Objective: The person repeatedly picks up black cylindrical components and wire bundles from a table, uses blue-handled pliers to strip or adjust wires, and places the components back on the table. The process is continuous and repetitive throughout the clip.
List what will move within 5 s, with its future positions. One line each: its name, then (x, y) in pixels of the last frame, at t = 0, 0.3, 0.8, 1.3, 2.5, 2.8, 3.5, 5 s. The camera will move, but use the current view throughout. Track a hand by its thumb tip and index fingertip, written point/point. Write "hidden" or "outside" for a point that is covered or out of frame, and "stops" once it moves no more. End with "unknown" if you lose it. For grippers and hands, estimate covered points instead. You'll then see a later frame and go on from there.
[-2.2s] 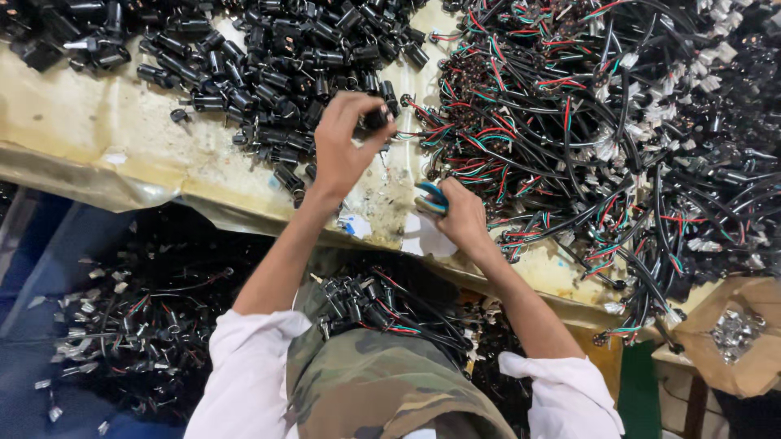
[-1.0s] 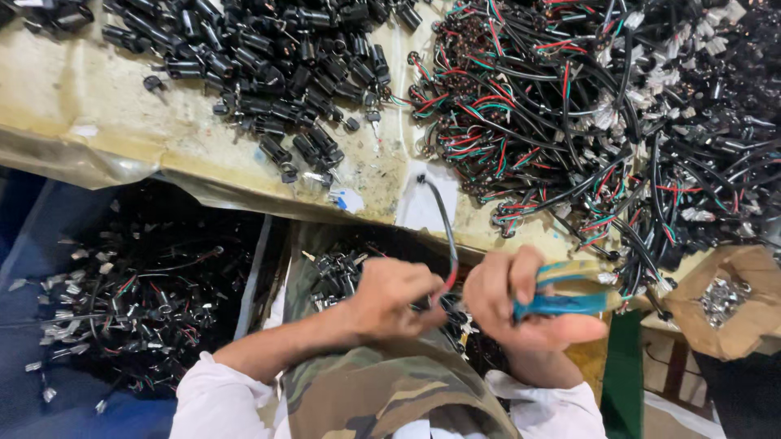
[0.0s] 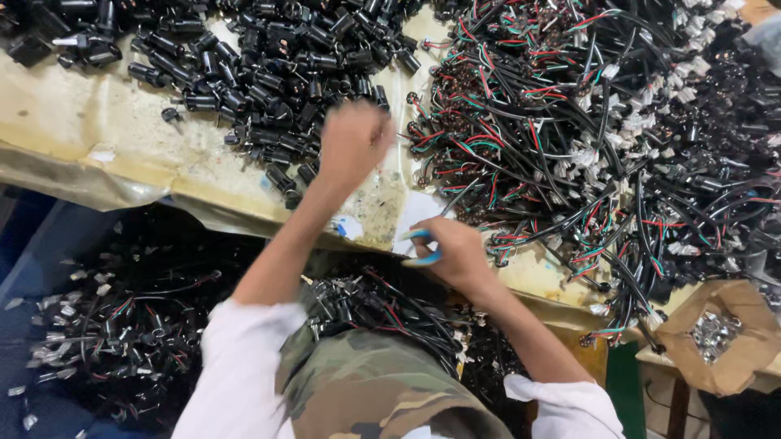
blue-handled pliers: (422, 246) (421, 232) (453, 229) (462, 272) (458, 216) (437, 231) (468, 287) (429, 224)
black cylindrical switch: hidden (397, 93) (401, 217) (413, 276) hidden hidden hidden hidden
black cable with colored wires: (461, 198) (466, 184) (477, 188) (430, 218) hidden hidden hidden hidden
black cylindrical switch: hidden hidden hidden hidden hidden (371, 125) (422, 291) hidden
left hand: (388, 130)/(378, 133) (396, 111)/(386, 97) (423, 231)/(415, 215) (428, 298)/(424, 282) (376, 237)/(386, 214) (367, 140)/(364, 126) (431, 314)/(442, 288) (304, 181)/(327, 158)
right hand: (419, 244)/(422, 232) (427, 240)/(429, 219) (436, 237)/(444, 224) (422, 268)/(430, 260) (451, 223)/(446, 208) (433, 241)/(446, 218) (465, 300)/(459, 282) (428, 232)/(433, 222)

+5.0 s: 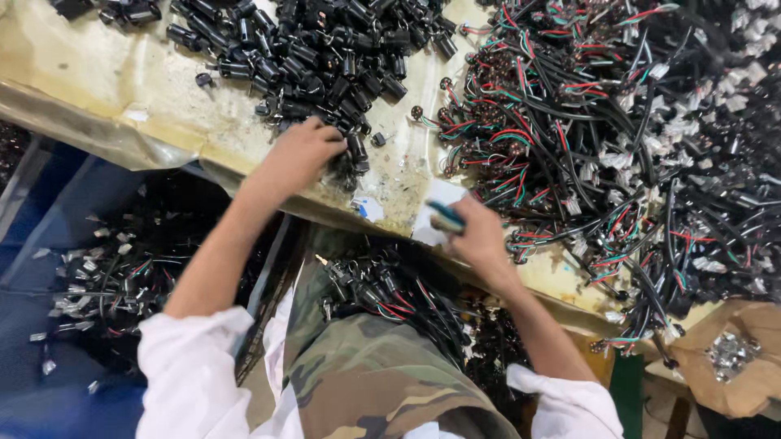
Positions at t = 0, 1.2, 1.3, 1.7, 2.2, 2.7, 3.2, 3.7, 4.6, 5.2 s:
blue-handled pliers: (445, 218) (576, 318) (511, 265) (468, 281) (551, 305) (565, 248) (514, 171) (714, 194) (438, 220) (568, 308)
black cylindrical switch: (351, 149) (426, 235) (429, 234) (444, 277) (459, 320) (414, 303) hidden hidden hidden hidden
black cable with colored wires: hidden (498, 211) (465, 178) (441, 220) (457, 255) (474, 361) hidden hidden hidden hidden
black cylindrical switch: hidden hidden hidden hidden hidden hidden hidden hidden (377, 151) (434, 252)
black cable with colored wires: hidden hidden hidden hidden hidden hidden hidden hidden (497, 159) (537, 208)
left hand: (324, 165)/(349, 143) (417, 226)/(424, 241) (423, 227)/(431, 240) (440, 312)/(445, 293) (462, 341)/(447, 322) (395, 330)/(414, 319) (390, 327)/(409, 317) (342, 131)/(359, 102) (371, 165)/(374, 141) (446, 271)/(449, 242)
right hand: (444, 227)/(450, 216) (501, 295)/(517, 283) (476, 270)/(490, 259) (456, 293)/(458, 274) (580, 319)/(520, 322) (531, 251)/(551, 230) (514, 182)/(525, 164) (686, 166)/(672, 180) (434, 214)/(453, 214) (496, 281)/(516, 269)

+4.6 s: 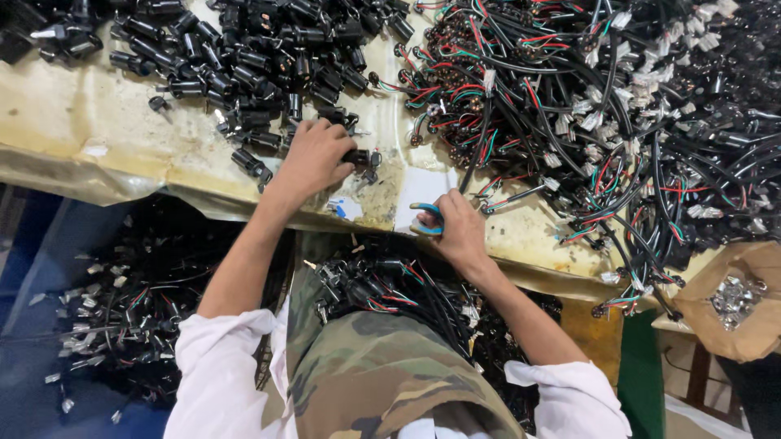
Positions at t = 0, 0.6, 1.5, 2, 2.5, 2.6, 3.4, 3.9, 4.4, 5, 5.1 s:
blue-handled pliers: (427, 218) (556, 294) (548, 292) (522, 293) (536, 279) (541, 292) (473, 206) (466, 213) (615, 318) (544, 298) (530, 284)
black cylindrical switch: (355, 157) (422, 252) (430, 274) (427, 284) (442, 322) (441, 314) hidden hidden hidden hidden hidden
black cable with colored wires: (477, 149) (512, 196) (506, 210) (463, 232) (467, 246) (474, 240) hidden hidden hidden hidden hidden
black cylindrical switch: hidden hidden hidden hidden hidden hidden (339, 127) (409, 223) (438, 279) (444, 319) (445, 329)
black cable with colored wires: hidden hidden hidden hidden hidden hidden hidden (508, 190) (552, 204) (503, 248) (507, 257)
left hand: (352, 172)/(351, 148) (435, 270)/(435, 241) (447, 293)/(450, 277) (444, 299)/(445, 280) (458, 335)/(448, 317) (466, 328)/(452, 312) (346, 144)/(344, 129) (432, 242)/(413, 212) (451, 295)/(457, 274) (456, 333)/(447, 317) (460, 345)/(448, 326)
right hand: (422, 212)/(441, 210) (481, 276)/(500, 261) (478, 291)/(497, 273) (465, 289)/(482, 272) (551, 278)/(509, 300) (537, 294)/(502, 305) (457, 209)/(466, 201) (462, 223)/(468, 207) (580, 305)/(555, 295) (573, 318)/(516, 308) (558, 289)/(509, 305)

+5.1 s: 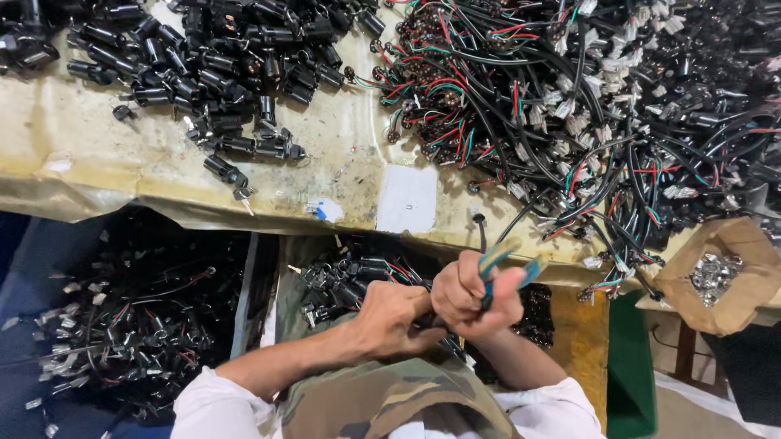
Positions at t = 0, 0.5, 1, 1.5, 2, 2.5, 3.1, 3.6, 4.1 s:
blue-handled pliers: (503, 271) (491, 233) (658, 114) (401, 209) (488, 238) (484, 271) (531, 247) (494, 191) (627, 142)
black cylindrical switch: (425, 320) (415, 282) hidden hidden hidden hidden hidden hidden hidden
black cable with colored wires: (483, 241) (439, 273) (396, 303) hidden hidden hidden hidden hidden hidden
black cylindrical switch: hidden (257, 156) (257, 156) (300, 176) (378, 249) (393, 273) (396, 305) hidden hidden
black cable with colored wires: hidden hidden hidden (427, 134) (444, 160) (412, 203) (420, 248) hidden hidden
left hand: (441, 334)/(427, 317) (429, 298)/(424, 279) (342, 272)/(348, 249) (321, 190)/(302, 165) (400, 263)/(397, 246) (417, 278)/(412, 262) (414, 325)/(418, 309) (371, 317)/(390, 295) (273, 169)/(238, 132)
right hand: (530, 274)/(484, 293) (480, 237)/(468, 253) (571, 83)/(577, 81) (408, 216)/(405, 196) (418, 235)/(428, 222) (450, 272)/(449, 256) (508, 236)/(502, 248) (469, 197)/(472, 190) (586, 131)/(602, 129)

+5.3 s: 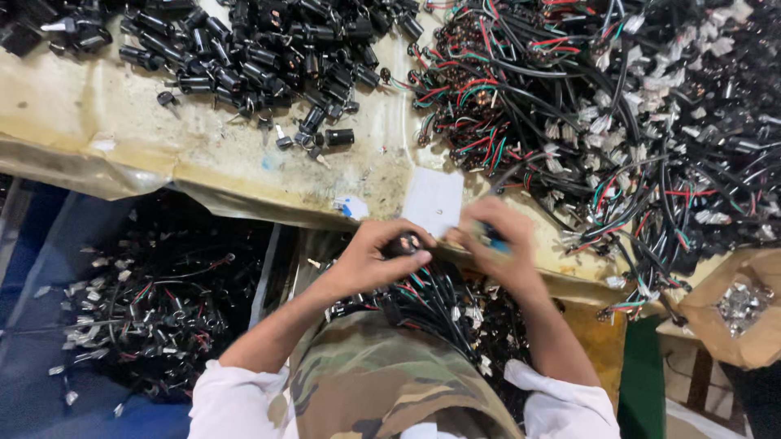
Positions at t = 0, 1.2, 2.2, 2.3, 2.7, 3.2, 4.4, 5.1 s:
blue-handled pliers: (492, 237) (551, 38) (438, 212) (433, 212) (435, 220) (517, 231) (550, 241) (553, 113)
black cylindrical switch: (404, 245) (405, 299) hidden hidden hidden hidden hidden hidden
black cable with colored wires: (508, 174) (453, 328) hidden hidden hidden hidden hidden hidden
black cylindrical switch: hidden hidden (395, 75) (395, 81) (398, 163) (420, 235) (442, 298) hidden
black cable with colored wires: hidden hidden (529, 166) (528, 169) (523, 170) (535, 146) (481, 292) hidden
left hand: (427, 260)/(429, 246) (398, 325)/(425, 305) (391, 100)/(404, 67) (390, 104)/(398, 73) (417, 178)/(404, 153) (444, 272)/(437, 236) (444, 325)/(444, 307) (359, 175)/(357, 146)
right hand: (451, 238)/(455, 224) (497, 61)/(525, 55) (445, 222)/(445, 199) (439, 223)/(440, 199) (425, 221)/(443, 209) (480, 232)/(493, 221) (564, 243)/(523, 258) (545, 96)/(557, 99)

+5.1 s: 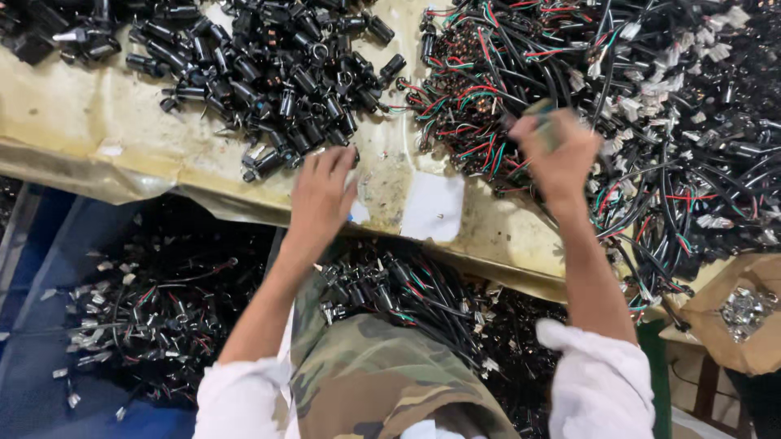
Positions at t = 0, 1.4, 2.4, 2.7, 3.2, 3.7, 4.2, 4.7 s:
blue-handled pliers: (543, 126) (468, 235) (540, 250) (422, 229) (423, 214) (446, 276) (552, 300) (475, 175)
black cylindrical switch: (343, 157) (427, 208) (396, 183) (387, 219) (382, 223) (406, 285) (437, 327) (389, 315)
black cable with colored wires: hidden hidden hidden (470, 194) (472, 187) (411, 209) (448, 249) (452, 351)
black cable with colored wires: hidden hidden (462, 193) (441, 185) stops
left hand: (356, 186)/(355, 158) (440, 218)/(435, 203) (416, 193)/(407, 174) (405, 235)/(406, 207) (391, 234)/(399, 211) (422, 300)/(412, 280) (456, 344)/(443, 324) (394, 341)/(410, 324)
right hand: (535, 109)/(546, 112) (463, 227)/(456, 212) (500, 220)/(505, 214) (415, 238)/(421, 222) (439, 223)/(432, 203) (426, 286)/(430, 265) (573, 328)/(517, 324) (444, 195)/(451, 192)

